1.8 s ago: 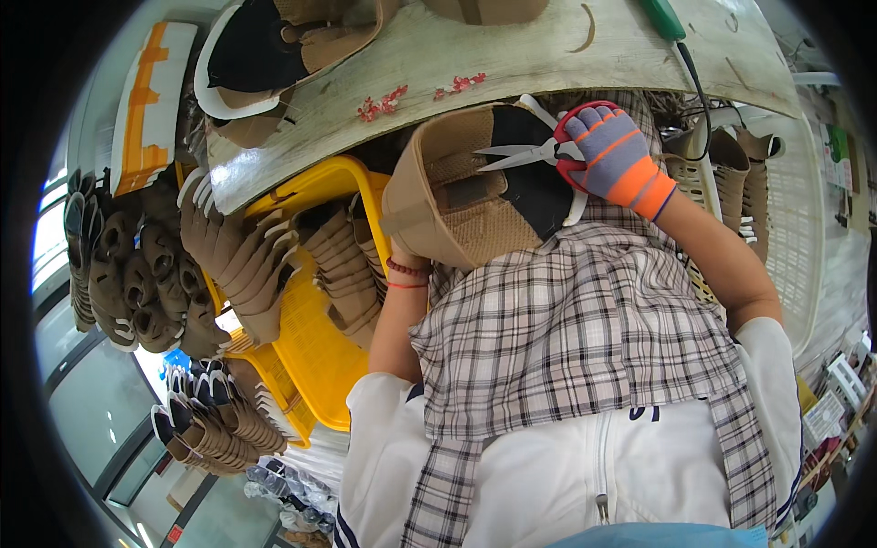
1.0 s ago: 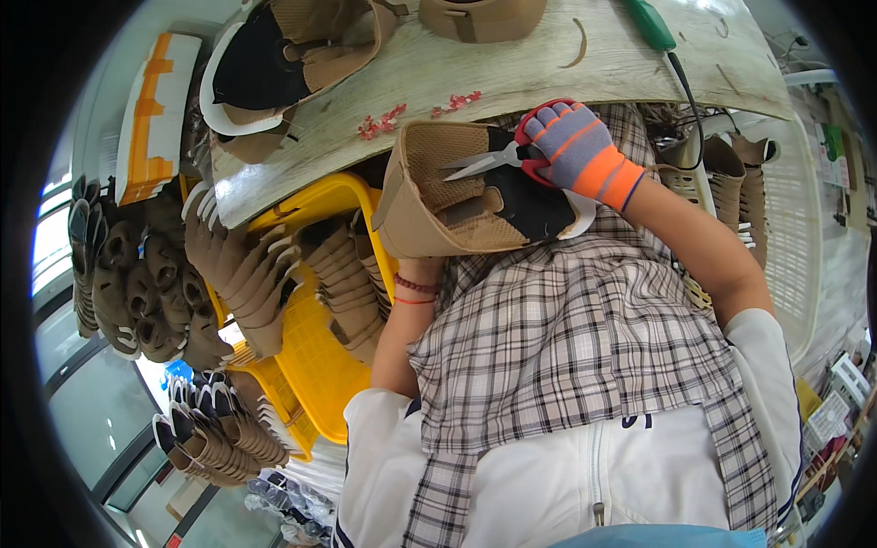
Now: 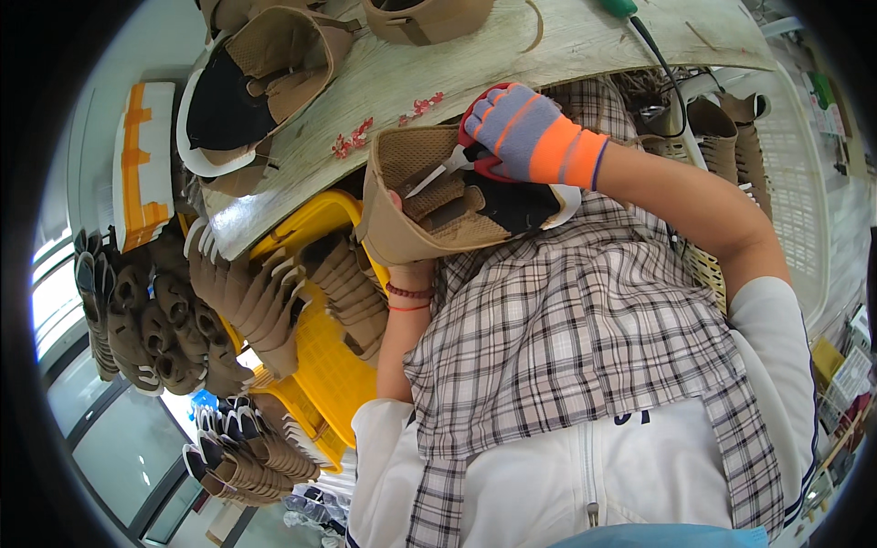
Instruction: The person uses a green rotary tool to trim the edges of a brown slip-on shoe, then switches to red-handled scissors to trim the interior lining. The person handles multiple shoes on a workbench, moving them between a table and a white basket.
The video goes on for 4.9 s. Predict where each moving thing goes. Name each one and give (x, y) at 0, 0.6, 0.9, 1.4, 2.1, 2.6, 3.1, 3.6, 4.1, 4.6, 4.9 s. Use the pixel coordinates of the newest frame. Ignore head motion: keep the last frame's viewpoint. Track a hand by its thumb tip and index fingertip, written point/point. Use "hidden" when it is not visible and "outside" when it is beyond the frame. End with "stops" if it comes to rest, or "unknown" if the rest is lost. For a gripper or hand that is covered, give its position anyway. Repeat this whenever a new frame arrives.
red-handled scissors: (458, 159) (476, 149) (500, 160) (524, 195) (523, 197) (464, 224) (467, 219) (512, 197) (492, 205) (473, 220) (471, 222)
brown shoe upper with white toe trim: (459, 195) (456, 196) (459, 194) (450, 204) (452, 213) stops
left hand: (385, 194)/(401, 173) (386, 196)/(405, 172) (384, 199)/(395, 179) (411, 251)/(409, 233) (419, 263)/(414, 247) (415, 262)/(410, 247) (414, 262)/(409, 246) (419, 259)/(417, 242) stops
right hand: (490, 152)/(480, 130) (507, 151)/(499, 129) (525, 159)/(517, 136) (548, 201)/(541, 173) (545, 207)/(544, 182) (500, 213)/(491, 191) (499, 213)/(501, 193) (538, 201)/(532, 171) (513, 223)/(520, 178) (499, 229)/(505, 198) (494, 231)/(510, 209)

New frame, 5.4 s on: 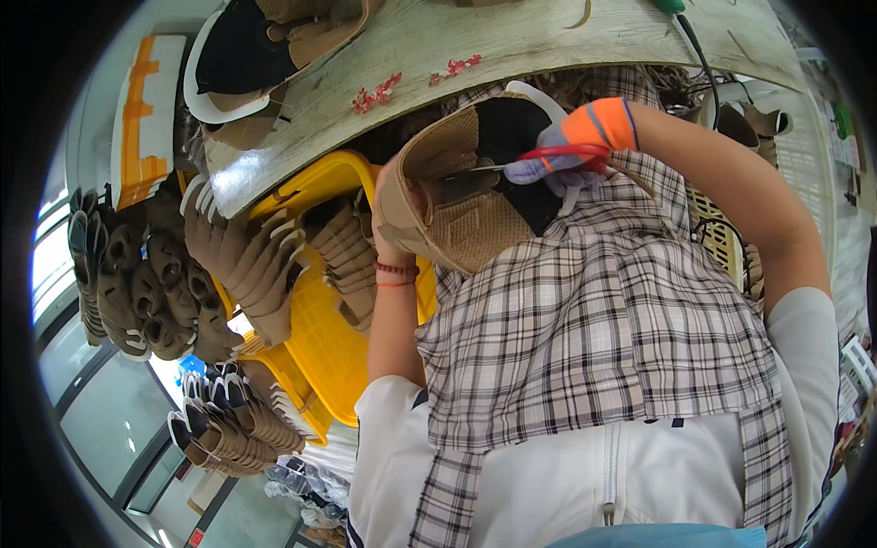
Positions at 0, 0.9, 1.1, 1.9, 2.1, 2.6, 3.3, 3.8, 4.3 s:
red-handled scissors: (514, 164) (487, 176) (535, 171) (524, 148) (523, 149) (573, 129) (579, 126) (630, 118) (559, 133)
brown shoe upper with white toe trim: (470, 181) (464, 176) (474, 180) (473, 168) (476, 171) outside outside stops
brown shoe upper with white toe trim: (277, 45) (277, 45) (277, 45) (277, 45) (277, 45) (277, 45) (277, 45) (239, 72) (374, 177)
left hand: (398, 183)/(404, 165) (395, 167)/(399, 154) (404, 164)/(406, 149) (428, 159)/(417, 135) (420, 163)/(415, 141) outside (223, 112)/(239, 73) (193, 142)/(196, 117) (261, 222)/(279, 190)
right hand: (524, 180)/(570, 195) (492, 203)/(540, 184) (535, 177)/(575, 208) (522, 155)/(569, 179) (529, 167)/(566, 175) (584, 154)/(575, 168) (581, 142)/(575, 166) (629, 128)/(624, 144) (570, 169)/(572, 151)

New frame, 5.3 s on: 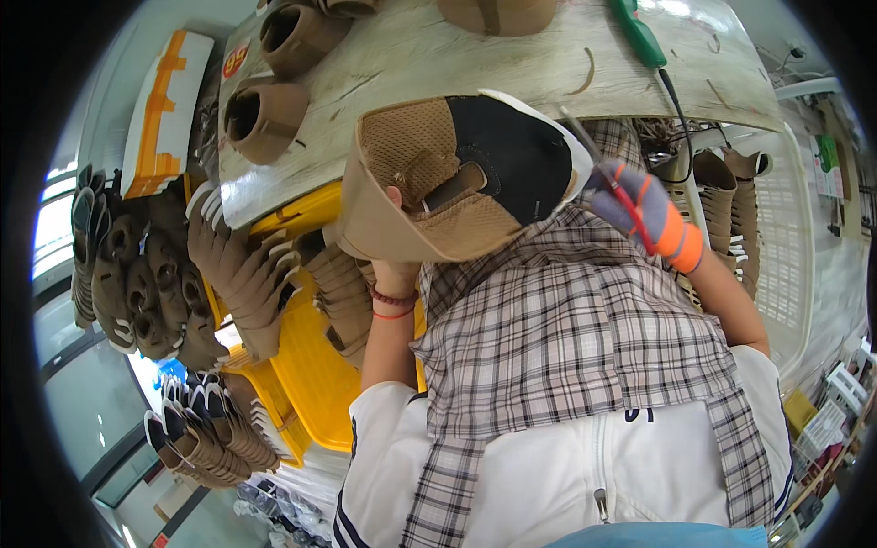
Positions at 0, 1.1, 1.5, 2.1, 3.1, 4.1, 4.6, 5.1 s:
red-handled scissors: (606, 174) (530, 193) (517, 186) (500, 187) (498, 179) (479, 225) (527, 201) (536, 220)
brown shoe upper with white toe trim: (459, 175) (476, 217) (475, 218) (478, 219) (478, 220) (456, 218) (459, 214) (465, 215)
left hand: (401, 193)/(402, 179) (417, 220)/(425, 208) (421, 213)/(427, 197) (423, 213)/(426, 196) (417, 216)/(422, 202) (417, 262)/(415, 246) (418, 260)/(420, 245) (411, 257)/(420, 247)
right hand: (586, 205)/(587, 189) (553, 195)/(551, 177) (542, 188)/(535, 164) (531, 187)/(521, 164) (529, 183)/(523, 163) (512, 216)/(510, 205) (548, 214)/(547, 189) (560, 230)/(557, 206)

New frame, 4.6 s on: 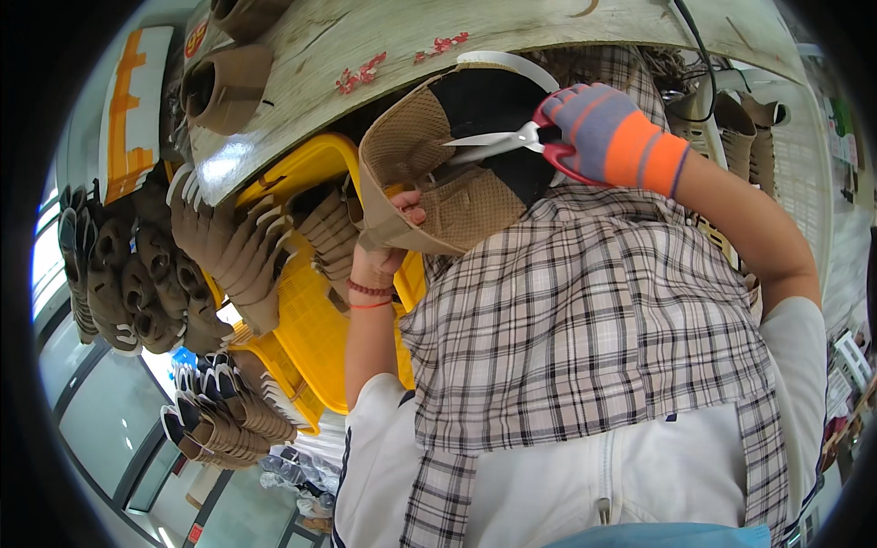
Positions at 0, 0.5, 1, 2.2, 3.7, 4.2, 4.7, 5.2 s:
red-handled scissors: (528, 137) (540, 159) (528, 144) (486, 171) (480, 158) (530, 130) stops
left hand: (409, 212)/(411, 194) (401, 209)/(410, 196) (415, 216)/(413, 195) (419, 213)/(415, 193) (389, 161)/(383, 142) (379, 167)/(389, 153) (398, 167)/(402, 152) (392, 158)/(393, 149)
right hand: (553, 151)/(550, 123) (568, 169)/(562, 143) (556, 151)/(552, 114) (516, 180)/(528, 152) (476, 174)/(540, 167) (532, 124)/(569, 171) (530, 138)/(561, 158) (533, 125)/(570, 163)

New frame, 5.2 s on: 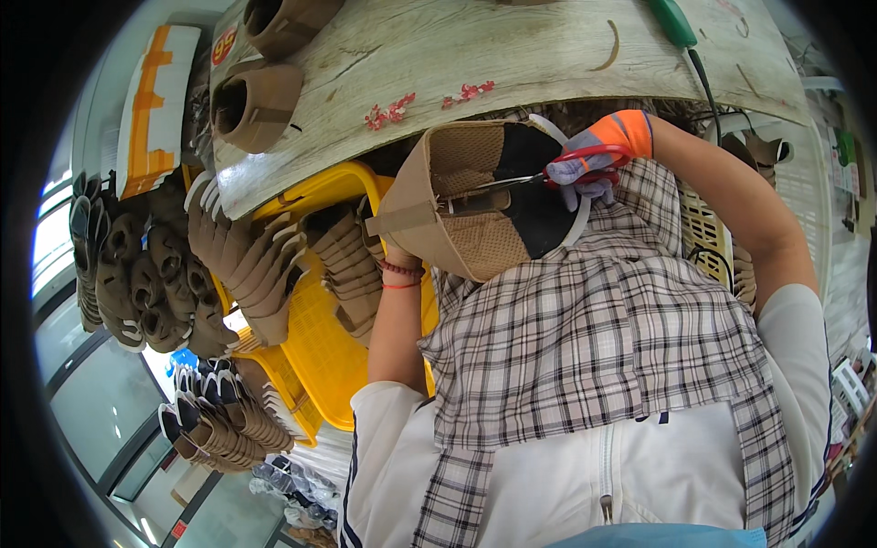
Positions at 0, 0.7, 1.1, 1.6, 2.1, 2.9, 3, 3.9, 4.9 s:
red-handled scissors: (541, 175) (534, 173) (528, 178) (566, 180) (568, 180) (612, 150) (610, 151) (619, 127) outside
brown shoe upper with white toe trim: (480, 199) (479, 199) (479, 200) (477, 194) (473, 188) outside outside outside outside
brown shoe upper with white toe trim: (256, 105) (256, 105) (256, 105) (256, 105) (256, 105) hidden hidden (300, 101) (324, 95)
left hand: (413, 190)/(415, 181) (417, 182)/(413, 176) (417, 191)/(413, 165) (423, 185)/(415, 169) (421, 191)/(418, 174) outside outside (267, 73)/(269, 66) (304, 61)/(308, 47)
right hand: (548, 172)/(578, 206) (536, 177)/(571, 203) (530, 191)/(568, 204) (572, 196)/(599, 199) (571, 207)/(599, 194) (615, 171)/(599, 182) (617, 169)/(599, 184) (611, 129)/(618, 124) outside

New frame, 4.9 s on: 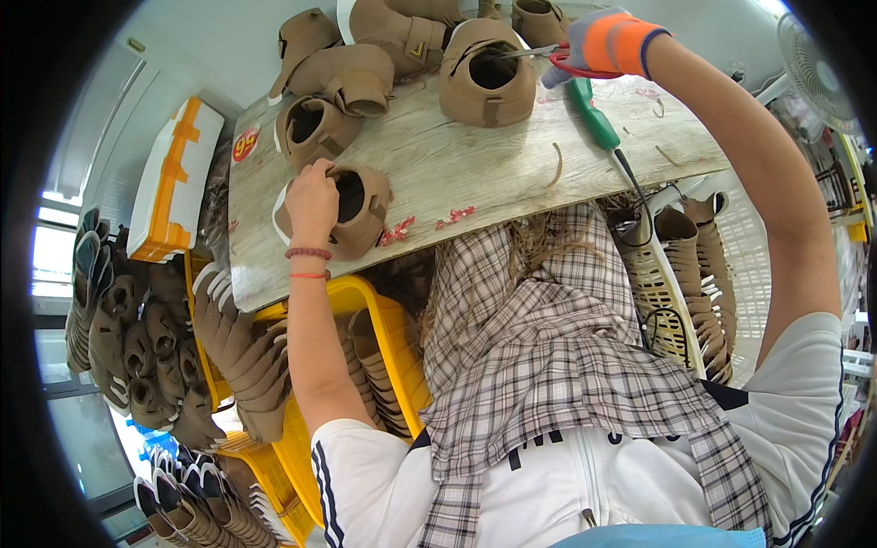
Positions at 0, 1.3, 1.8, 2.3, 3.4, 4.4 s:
red-handled scissors: (548, 52) (521, 270) (499, 271) (498, 263) (545, 255) (521, 293)
brown shoe upper with white toe trim: (343, 211) (471, 294) (476, 295) (477, 297) (460, 293) (464, 304)
left hand: (327, 177)/(330, 165) (418, 294)/(432, 294) (419, 286)/(433, 289) (426, 293)/(429, 281) (409, 295)/(410, 278) (436, 344)/(427, 331)
right hand: (548, 79)/(598, 61) (541, 275)/(541, 254) (519, 274)/(519, 248) (518, 267)/(517, 245) (555, 272)/(558, 249) (542, 297)/(538, 274)

